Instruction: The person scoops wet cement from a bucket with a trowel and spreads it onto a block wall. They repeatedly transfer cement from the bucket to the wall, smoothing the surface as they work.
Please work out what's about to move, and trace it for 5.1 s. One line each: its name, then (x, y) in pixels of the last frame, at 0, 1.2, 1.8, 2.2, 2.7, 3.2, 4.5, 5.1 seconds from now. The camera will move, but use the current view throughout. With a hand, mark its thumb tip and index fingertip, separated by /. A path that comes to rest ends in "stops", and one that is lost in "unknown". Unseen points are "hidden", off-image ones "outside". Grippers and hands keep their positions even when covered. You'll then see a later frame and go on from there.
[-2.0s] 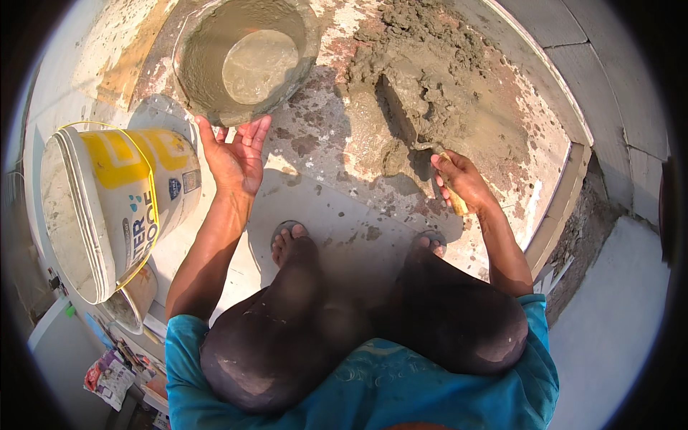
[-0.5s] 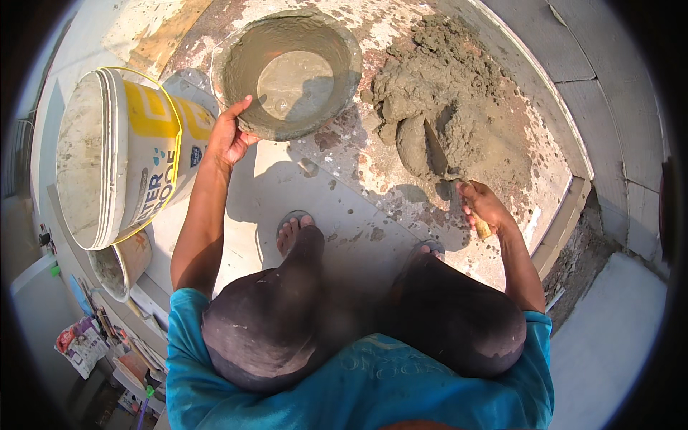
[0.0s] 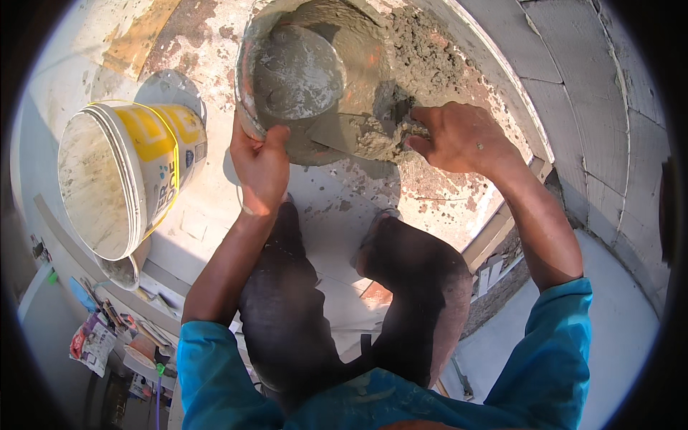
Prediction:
cement-coated small bucket: (314, 77) outside hidden hidden hidden hidden hidden hidden
wooden-handled trowel: (376, 135) outside outside hidden hidden hidden hidden hidden
left hand: (282, 129)/(263, 95) (146, 24)/(137, 33) outside unknown
right hand: (416, 135)/(421, 114) outside unknown

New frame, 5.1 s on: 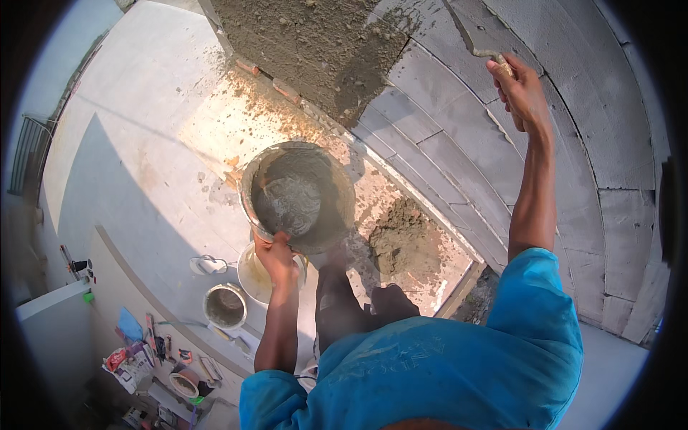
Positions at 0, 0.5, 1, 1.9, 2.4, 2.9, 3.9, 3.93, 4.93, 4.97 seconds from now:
cement-coated small bucket: (298, 198) (345, 158) (316, 186) (359, 151) (322, 194) (412, 181) (403, 223) (420, 224) (345, 206) (340, 206)
wooden-handled trowel: (475, 48) (376, 170) (402, 119) (418, 174) (606, 28) (429, 175) (509, 236) (484, 251) (368, 212) (365, 213)
left hand: (284, 233)/(267, 214) (341, 214)/(304, 183) (299, 225)/(280, 202) (334, 202)/(312, 180) (298, 235)/(274, 205) (395, 242)/(358, 204) (376, 273)/(349, 237) (387, 274)/(361, 238) (340, 234)/(329, 227) (336, 235)/(325, 227)
right hand: (481, 66)/(481, 70) (399, 183)/(404, 171) (435, 127)/(436, 134) (451, 195)/(459, 181) (615, 55)/(602, 47) (454, 197)/(459, 184) (546, 249)/(545, 227) (529, 260)/(527, 236) (393, 224)/(393, 213) (390, 224)/(389, 213)

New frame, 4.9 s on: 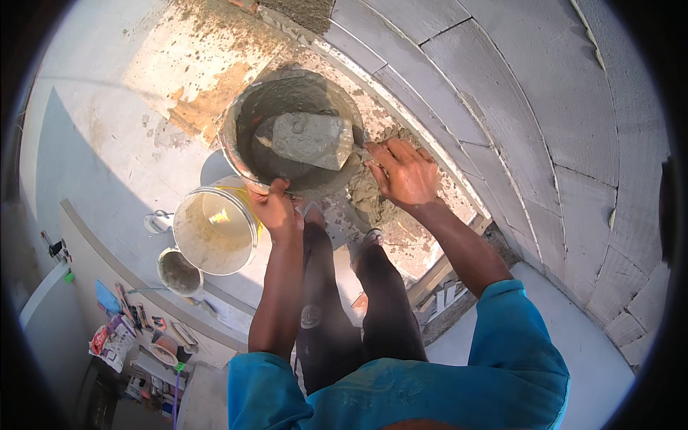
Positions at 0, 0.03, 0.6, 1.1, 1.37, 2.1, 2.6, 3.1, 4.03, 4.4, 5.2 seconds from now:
cement-coated small bucket: (292, 134) (286, 134) (283, 127) (298, 112) (272, 121) (329, 169) (365, 214) (352, 231) (329, 209) (321, 205) (348, 205)
wooden-handled trowel: (328, 144) (324, 145) (354, 110) (334, 105) (310, 127) (386, 171) (383, 197) (365, 210) (380, 227) (374, 217) (390, 220)
left hand: (283, 181)/(266, 170) (278, 181)/(261, 170) (273, 165)/(259, 153) (294, 163)/(271, 146) (267, 160)/(250, 149) (306, 200)/(298, 178) (347, 245)/(341, 224) (337, 245)/(333, 223) (314, 228)/(307, 215) (305, 228)/(294, 213) (328, 217)/(324, 201)
right hand: (373, 165)/(372, 147) (367, 164)/(366, 145) (392, 116)/(397, 105) (366, 127)/(366, 110) (358, 145)/(360, 121) (438, 194)/(432, 178) (398, 228)/(399, 208) (379, 235)/(375, 219) (375, 258)/(380, 257) (379, 230)/(377, 233) (380, 239)/(386, 235)

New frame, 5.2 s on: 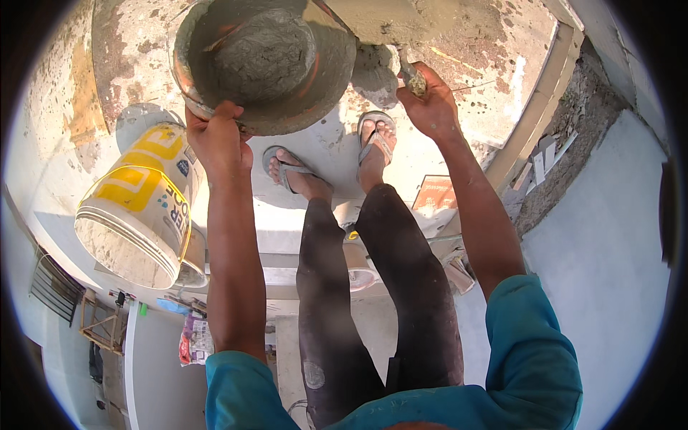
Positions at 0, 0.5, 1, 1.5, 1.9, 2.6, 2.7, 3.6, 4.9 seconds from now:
cement-coated small bucket: (264, 62) (213, 109) (227, 94) (212, 90) (181, 123) (193, 83) (192, 82) (227, 62) (227, 73)
wooden-handled trowel: (396, 43) (347, 38) (358, 22) (363, 62) (346, 35) (359, 59) (361, 66) (384, 81) (347, 49)
left hand: (231, 114)/(210, 92) (200, 170)/(175, 156) (213, 140)/(192, 124) (198, 151)/(171, 131) (167, 193)/(154, 179) (167, 160)/(156, 142) (161, 161)/(151, 145) (192, 113)/(185, 99) (162, 195)/(165, 204)
right hand: (393, 90)/(405, 77) (359, 56)/(378, 43) (367, 57)/(389, 44) (383, 104)/(395, 90) (344, 53)/(353, 57) (371, 94)/(387, 91) (367, 102)/(383, 97) (405, 107)/(416, 98) (328, 110)/(357, 82)

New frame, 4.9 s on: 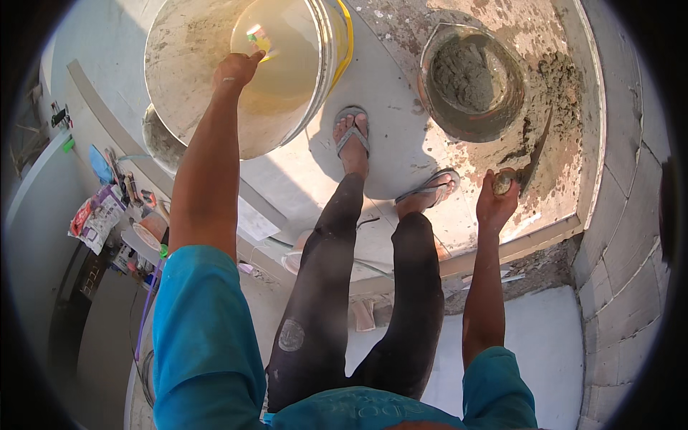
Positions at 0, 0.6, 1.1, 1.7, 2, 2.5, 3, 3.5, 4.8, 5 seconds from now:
cement-coated small bucket: (471, 83) (471, 83) (471, 83) (471, 83) (471, 83) (471, 83) (464, 92) (474, 95) (477, 101) (466, 99)
wooden-handled trowel: (527, 163) (501, 139) (510, 96) (493, 83) (509, 94) (512, 154) (537, 118) (489, 72) (509, 98) (503, 107)
yellow-rimmed plastic cup: (258, 41) (291, 58) (338, 81) (417, 64) (253, 50) (262, 48) stops
left hand: (265, 55)/(247, 64) (274, 34)/(295, 39) (374, 44)/(380, 45) (497, 76)/(445, 54) (244, 32)/outside (300, 95)/(344, 78) (433, 89)/(418, 77) (445, 78)/(434, 74) (449, 100)/(443, 92) (440, 107)/(432, 95)
right hand: (490, 173)/(506, 173) (457, 176)/(464, 178) (474, 95)/(474, 102) (476, 74)/(500, 76) (485, 107)/(501, 98) (496, 161)/(492, 167) (534, 139)/(544, 142) (522, 105)/(515, 85) (526, 92)/(532, 90) (532, 101)/(536, 102)

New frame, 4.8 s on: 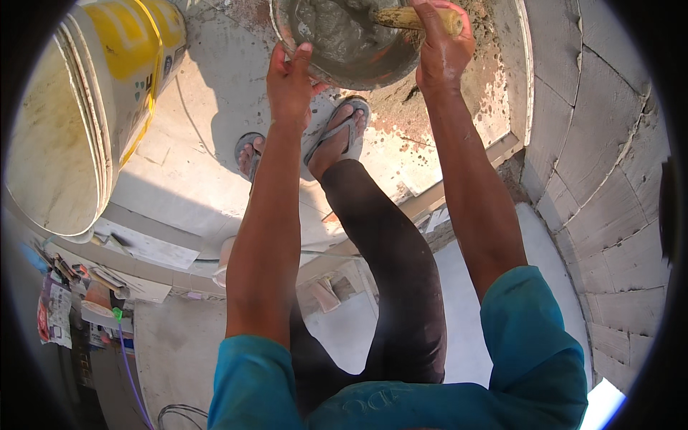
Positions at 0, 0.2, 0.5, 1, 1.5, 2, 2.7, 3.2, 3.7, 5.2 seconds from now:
cement-coated small bucket: (346, 34) (333, 37) (341, 24) (346, 17) (345, 25) (337, 23) (354, 18) (337, 23) (346, 25) (336, 29)
wooden-handled trowel: (392, 18) (383, 29) outside (335, 8) outside (384, 10) (418, 30) (393, 10) (383, 15) (372, 4)
left hand: (309, 46)/(303, 40) (302, 58)/(293, 49) (310, 64)/(289, 47) (308, 46)/(289, 33) (309, 55)/(289, 36) (306, 54)/(293, 37) (332, 47)/(310, 21) (320, 51)/(295, 24) (320, 52)/(299, 28) (311, 56)/(290, 33)
right hand: (414, 6)/(423, 2) (424, 9)/(431, 11) outside (319, 6)/(333, 8) outside outside (463, 21)/(466, 26) outside outside outside

